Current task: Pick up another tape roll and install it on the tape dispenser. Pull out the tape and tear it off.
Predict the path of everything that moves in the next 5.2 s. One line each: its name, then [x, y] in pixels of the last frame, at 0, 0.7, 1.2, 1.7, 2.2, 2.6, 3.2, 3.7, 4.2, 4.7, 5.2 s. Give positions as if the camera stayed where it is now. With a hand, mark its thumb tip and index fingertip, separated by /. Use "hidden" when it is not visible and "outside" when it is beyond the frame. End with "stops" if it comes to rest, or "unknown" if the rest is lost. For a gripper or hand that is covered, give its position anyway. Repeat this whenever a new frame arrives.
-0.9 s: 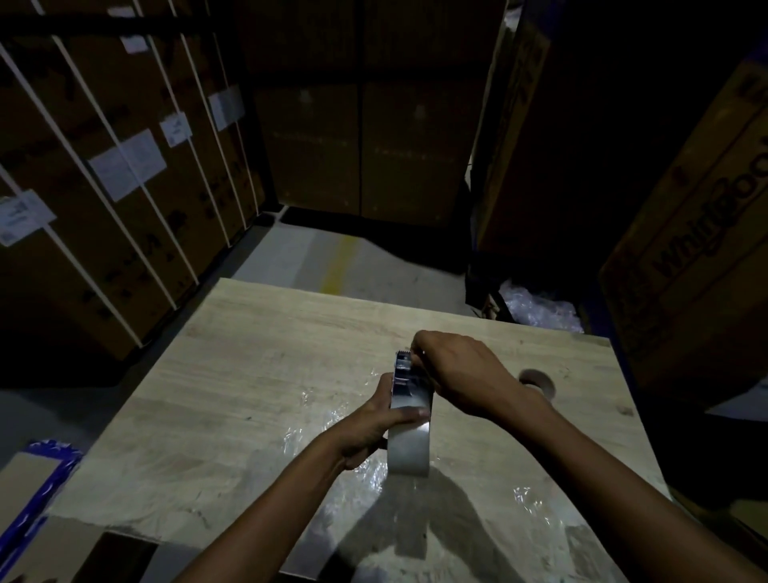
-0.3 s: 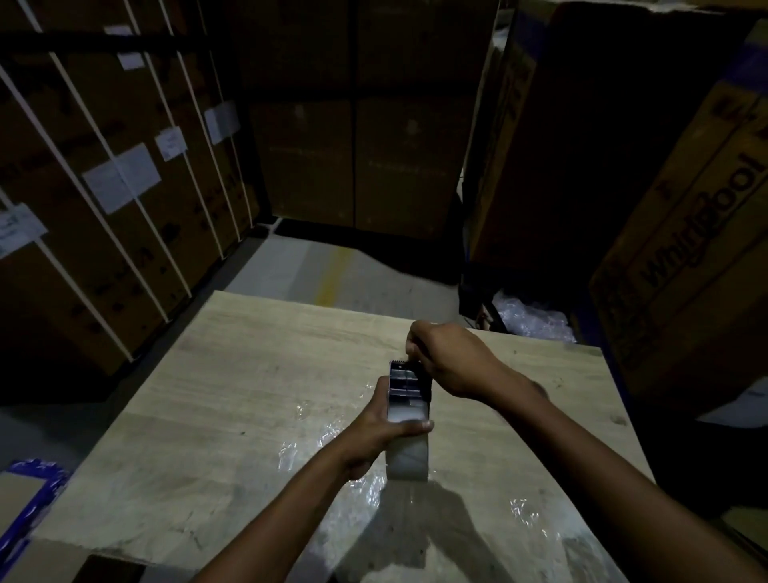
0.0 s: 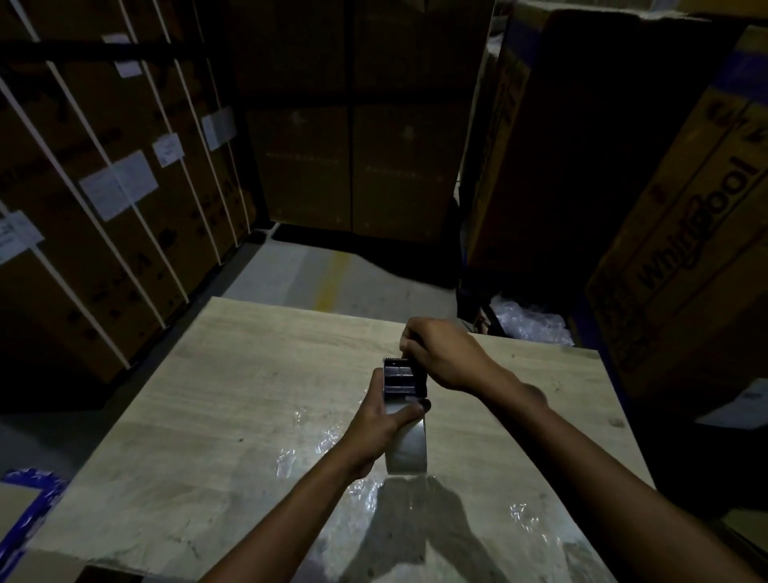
blue tape dispenser with clear tape roll: [406, 415] [404, 412] [392, 406] [360, 378] [351, 370] [352, 365] [366, 370] [382, 382] [411, 411] [412, 432] [395, 445]
left hand: [427, 404]/[411, 373] [428, 404]/[408, 373] [416, 400]/[396, 366] [375, 361]/[361, 346] [352, 329]/[364, 334] [327, 314]/[349, 327] [328, 325]/[344, 320] [345, 344]/[345, 344] [360, 398]/[346, 395] [366, 437]/[360, 442] [361, 470]/[368, 459]
right hand: [405, 339]/[405, 347] [406, 355]/[405, 365] [387, 355]/[391, 356] [389, 354]/[371, 383] [371, 354]/[349, 361] [369, 348]/[350, 352] [385, 349]/[371, 353] [402, 356]/[393, 364] [419, 374]/[420, 389] [411, 408]/[415, 408] [395, 451]/[400, 437]

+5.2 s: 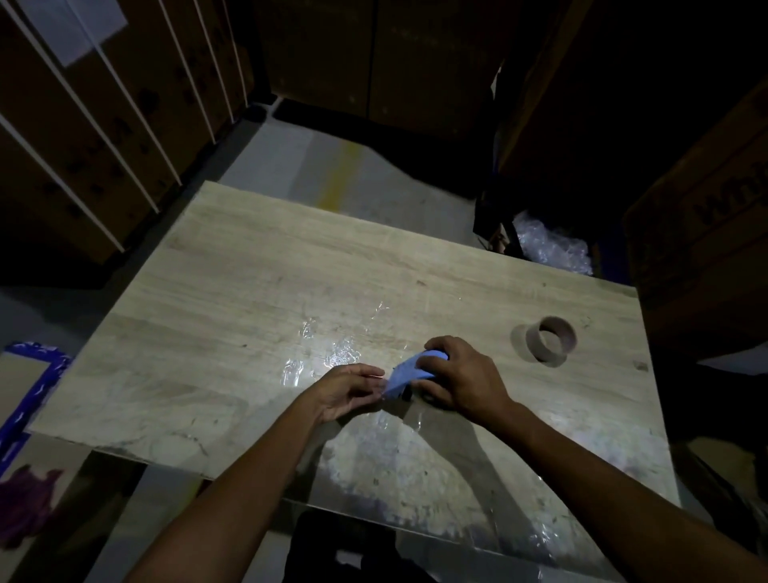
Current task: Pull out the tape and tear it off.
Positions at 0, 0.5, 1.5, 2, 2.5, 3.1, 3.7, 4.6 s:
blue tape dispenser with clear tape roll: [415, 374] [407, 387] [404, 367] [406, 388] [407, 409] [434, 403] [434, 380] [436, 385]
right hand: [415, 381]/[421, 365] [405, 398]/[415, 382] [346, 384]/[360, 375] unknown

